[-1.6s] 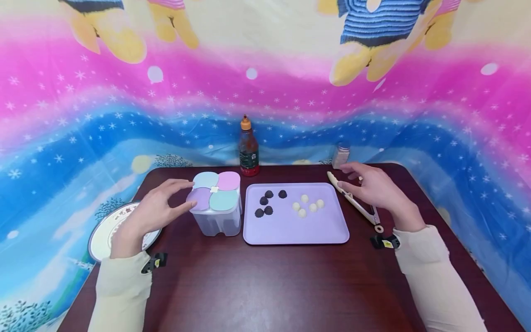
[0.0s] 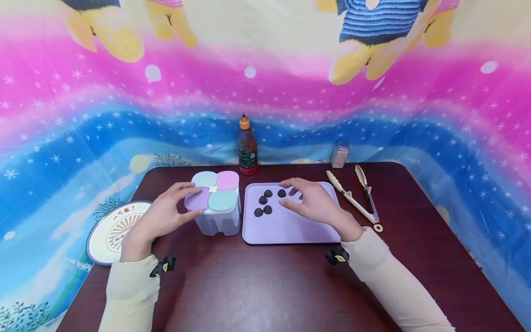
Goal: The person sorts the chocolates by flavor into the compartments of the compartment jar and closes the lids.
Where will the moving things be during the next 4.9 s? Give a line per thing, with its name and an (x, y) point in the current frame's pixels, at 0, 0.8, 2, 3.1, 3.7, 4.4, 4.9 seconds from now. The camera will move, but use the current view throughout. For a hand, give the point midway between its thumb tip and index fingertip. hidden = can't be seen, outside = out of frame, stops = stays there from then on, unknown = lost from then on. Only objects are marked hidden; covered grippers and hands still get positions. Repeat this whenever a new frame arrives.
right hand: (283, 194) (265, 199) (238, 203) (233, 203) stops

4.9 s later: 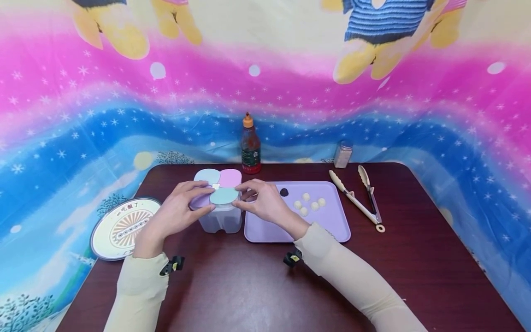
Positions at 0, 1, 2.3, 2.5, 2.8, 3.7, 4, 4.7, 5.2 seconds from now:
mint green jar lid: (224, 196) (223, 192) (220, 183) stops
left hand: (215, 200) (215, 197) (211, 191) stops
right hand: (236, 198) (258, 191) (313, 178) (320, 177) (332, 176) (361, 186) (368, 194) (368, 206) (368, 206)

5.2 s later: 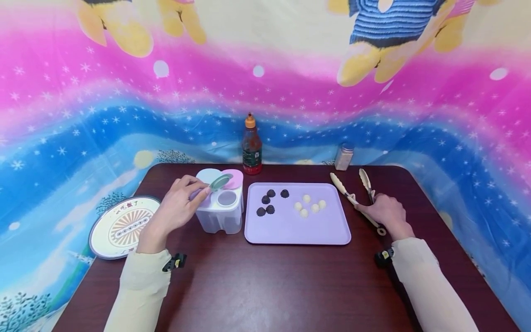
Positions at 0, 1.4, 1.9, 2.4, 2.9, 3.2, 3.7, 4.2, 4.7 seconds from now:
cream-tipped metal tongs: (361, 198) (367, 196) (367, 192) (356, 187) (342, 188) (332, 192) (320, 197) (313, 199) (310, 200)
right hand: (369, 209) (376, 201) (375, 194) (365, 190) (351, 193) (342, 196) (329, 200) (322, 203) (320, 205)

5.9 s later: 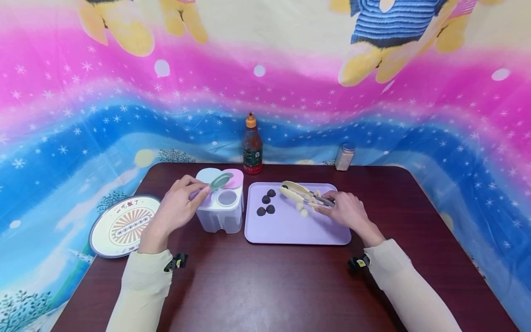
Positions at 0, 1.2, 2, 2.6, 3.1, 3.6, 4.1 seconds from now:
cream-tipped metal tongs: (310, 197) (286, 197) (264, 199) (262, 200) (275, 192) (287, 192) (293, 195)
dark chocolate piece: (285, 187) (254, 185) (232, 188) hidden hidden hidden hidden
right hand: (322, 203) (300, 204) (281, 207) (278, 208) (289, 201) (300, 197) (304, 200)

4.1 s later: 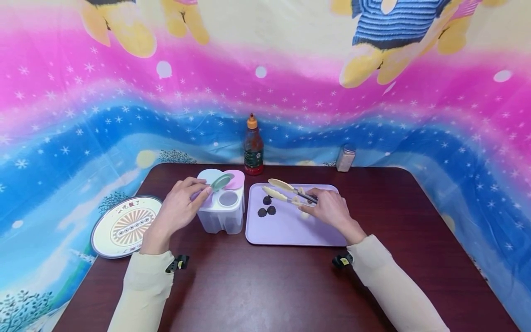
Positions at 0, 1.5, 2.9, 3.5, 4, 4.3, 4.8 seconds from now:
cream-tipped metal tongs: (294, 196) (298, 200) (286, 193) (270, 197) (263, 202) (264, 201) (278, 193)
dark chocolate piece: hidden (274, 190) (253, 181) (237, 187) (231, 192) hidden hidden
right hand: (305, 201) (307, 204) (298, 201) (286, 206) (280, 208) (280, 209) (291, 200)

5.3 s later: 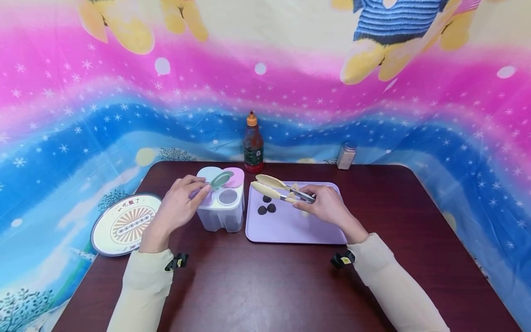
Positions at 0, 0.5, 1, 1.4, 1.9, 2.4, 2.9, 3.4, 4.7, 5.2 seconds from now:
cream-tipped metal tongs: (287, 193) (290, 197) (291, 200) (293, 199) (293, 200) (293, 198) (293, 195) (285, 191) (263, 200) (270, 195)
dark chocolate piece: (266, 198) (266, 198) (268, 195) (270, 192) (270, 192) (270, 190) (266, 185) (255, 180) (225, 197) hidden
right hand: (299, 199) (301, 202) (302, 205) (304, 203) (304, 203) (305, 203) (304, 200) (298, 199) (279, 207) (285, 203)

